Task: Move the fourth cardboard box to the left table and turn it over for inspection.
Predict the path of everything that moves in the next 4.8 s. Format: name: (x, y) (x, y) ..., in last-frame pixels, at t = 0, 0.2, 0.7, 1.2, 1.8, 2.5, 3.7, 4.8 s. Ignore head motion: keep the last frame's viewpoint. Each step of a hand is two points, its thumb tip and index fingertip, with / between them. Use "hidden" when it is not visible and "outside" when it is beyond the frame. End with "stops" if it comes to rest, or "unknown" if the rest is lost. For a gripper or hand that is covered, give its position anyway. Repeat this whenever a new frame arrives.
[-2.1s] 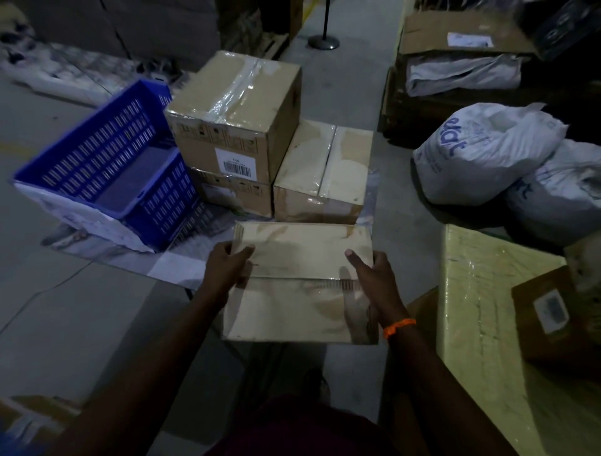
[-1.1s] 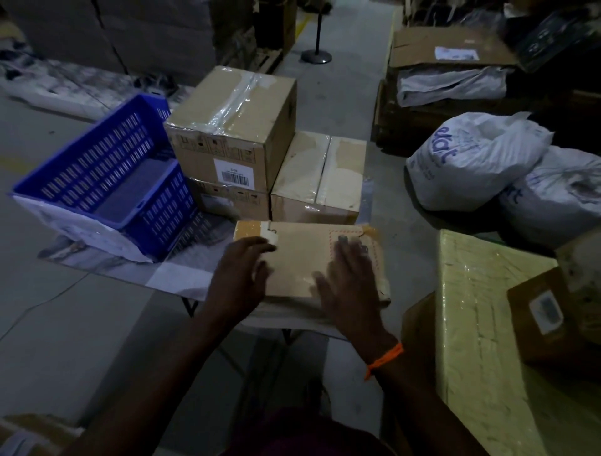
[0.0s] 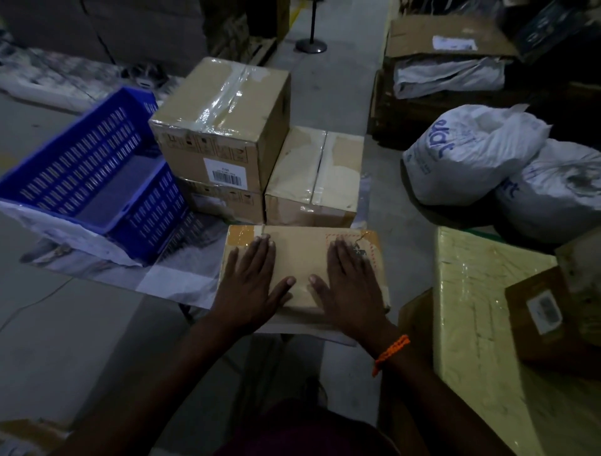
cardboard box with brown tape: (302, 275) (302, 275) (302, 275) (299, 280) (303, 291) (302, 287) (302, 287) (288, 304)
left hand: (287, 281)/(269, 246) (272, 281)/(256, 244) (275, 280)/(256, 241) (233, 265)/(218, 249) (250, 315)/(230, 305) (295, 286)/(288, 258) (289, 333)/(283, 302) (280, 252)/(275, 238)
right hand: (314, 274)/(332, 243) (331, 273)/(356, 238) (330, 271)/(360, 238) (375, 264)/(379, 257) (360, 315)/(377, 304) (307, 278)/(320, 249) (322, 329)/(327, 298) (361, 309)/(353, 303)

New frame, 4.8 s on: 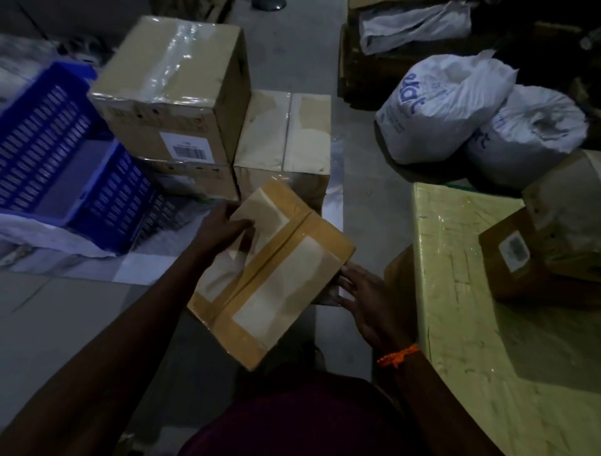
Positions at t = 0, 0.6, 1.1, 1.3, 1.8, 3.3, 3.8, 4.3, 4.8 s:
cardboard box with brown tape: (270, 273) (246, 213) (265, 219) (263, 218) (263, 218) (232, 281) (248, 279) (239, 247) (273, 225)
left hand: (256, 222)/(249, 209) (145, 227)/(169, 222) (203, 219)/(189, 203) (260, 222)/(246, 189) (265, 237)/(252, 211) (119, 313)/(156, 296) (195, 288)/(200, 287) (164, 259)/(169, 251) (186, 261)/(213, 258)
right hand: (343, 268)/(334, 263) (327, 194)/(313, 187) (337, 205)/(347, 192) (275, 207)/(287, 169) (279, 219)/(281, 194) (311, 246)/(300, 243) (290, 271)/(294, 259) (296, 241)/(300, 202) (333, 248)/(335, 234)

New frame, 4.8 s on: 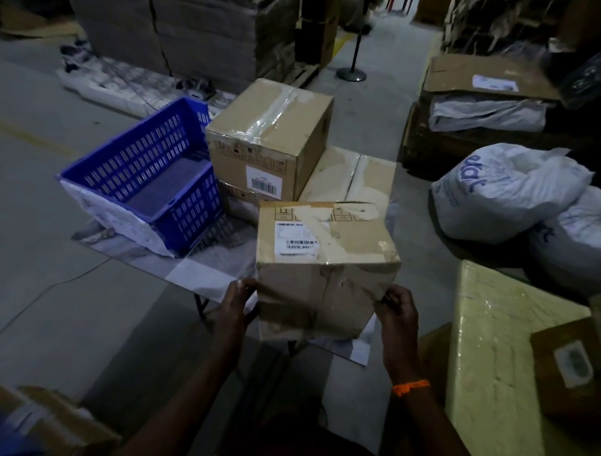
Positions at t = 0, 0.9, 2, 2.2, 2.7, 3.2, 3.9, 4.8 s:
cardboard box with brown tape: (324, 266) (331, 269) (331, 269) (329, 271) (309, 283) (292, 321) (358, 243) (352, 166)
left hand: (246, 279)/(262, 282) (323, 266)/(315, 239) (303, 315)/(307, 284) (288, 264)/(276, 237) (257, 297)/(251, 260) (234, 367)/(232, 339) (281, 297)/(279, 255) (323, 172)/(322, 149)
right hand: (373, 304)/(379, 290) (333, 257)/(334, 233) (355, 304)/(355, 281) (381, 270)/(398, 245) (351, 313)/(364, 281) (350, 375)/(342, 363) (392, 347)/(408, 316) (393, 204)/(412, 181)

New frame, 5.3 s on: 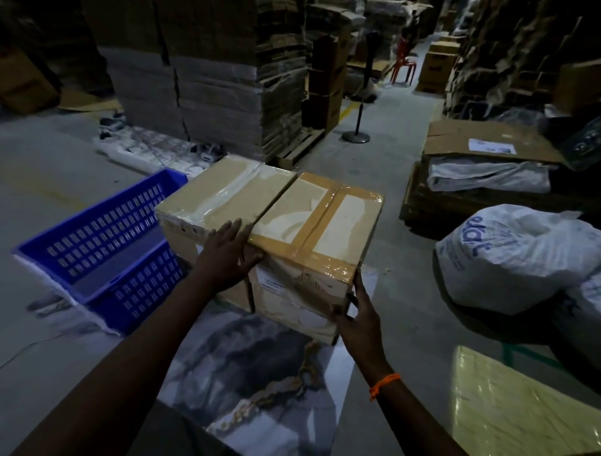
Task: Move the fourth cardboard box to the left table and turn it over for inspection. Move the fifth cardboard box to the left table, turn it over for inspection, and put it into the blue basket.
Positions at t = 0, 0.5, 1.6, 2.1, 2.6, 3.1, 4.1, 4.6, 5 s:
torn PICO cardboard box: outside outside outside outside outside (234, 429) (239, 401) (242, 438) (250, 397)
left hand: (260, 253)/(249, 223) (286, 328)/(287, 303) outside outside outside (140, 432)/(158, 392) outside (121, 453)/(118, 423) (166, 389)/(166, 369)
right hand: (334, 310)/(357, 272) (337, 372)/(355, 349) outside outside outside outside (307, 429)/(314, 418) (334, 410)/(334, 396) (327, 414)/(326, 389)

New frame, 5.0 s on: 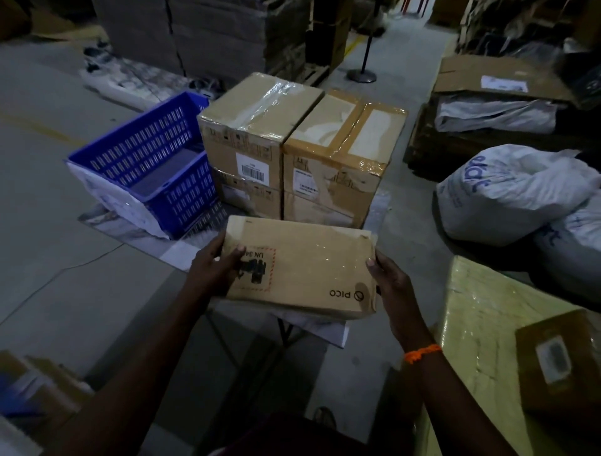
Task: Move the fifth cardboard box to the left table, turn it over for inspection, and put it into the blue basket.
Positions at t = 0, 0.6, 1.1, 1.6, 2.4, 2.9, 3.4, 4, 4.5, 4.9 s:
torn PICO cardboard box: (299, 266) (295, 264) (288, 292) (294, 285) (292, 286) (294, 271) (266, 275) (277, 257) (286, 248) (287, 243)
left hand: (242, 246)/(240, 234) (239, 306)/(230, 279) (232, 298)/(223, 268) (251, 293)/(235, 261) (279, 330)/(288, 302) (253, 309)/(255, 301) (210, 299)/(208, 280) (224, 246)/(215, 223) (238, 225)/(232, 213) (212, 247)/(228, 245)
right hand: (369, 259)/(365, 250) (355, 307)/(353, 290) (356, 309)/(362, 270) (344, 297)/(353, 273) (352, 260)/(354, 247) (346, 293)/(357, 297) (327, 282)/(326, 283) (333, 245)/(335, 233) (341, 239)/(335, 239) (357, 255)/(342, 253)

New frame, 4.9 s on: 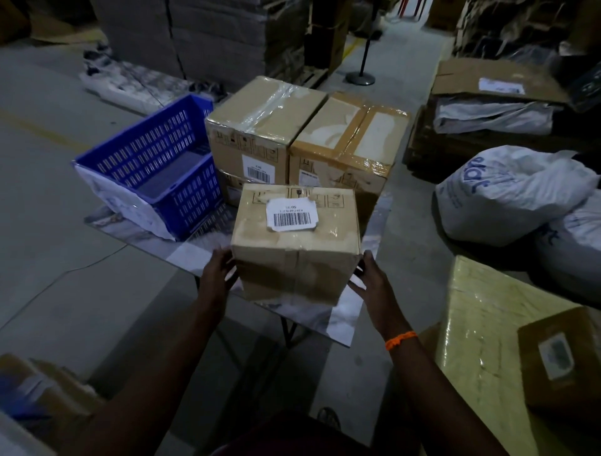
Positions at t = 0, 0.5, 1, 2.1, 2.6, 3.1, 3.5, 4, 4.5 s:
torn PICO cardboard box: (296, 243) (303, 240) (309, 250) (324, 277) (288, 253) (265, 232) (223, 236) (199, 244) (109, 156)
left hand: (222, 247)/(237, 245) (249, 277)/(241, 253) (295, 276)/(293, 247) (280, 275)/(248, 253) (229, 268)/(215, 259) (197, 226)/(210, 228) (188, 228)/(176, 212) (149, 251)/(157, 238) (35, 149)/(46, 146)
right hand: (365, 254)/(349, 252) (358, 278)/(346, 273) (364, 272)/(400, 256) (378, 289)/(386, 277) (372, 263)/(366, 247) (249, 255)/(249, 234) (253, 249)/(295, 223) (228, 272)/(256, 251) (161, 192)/(189, 166)

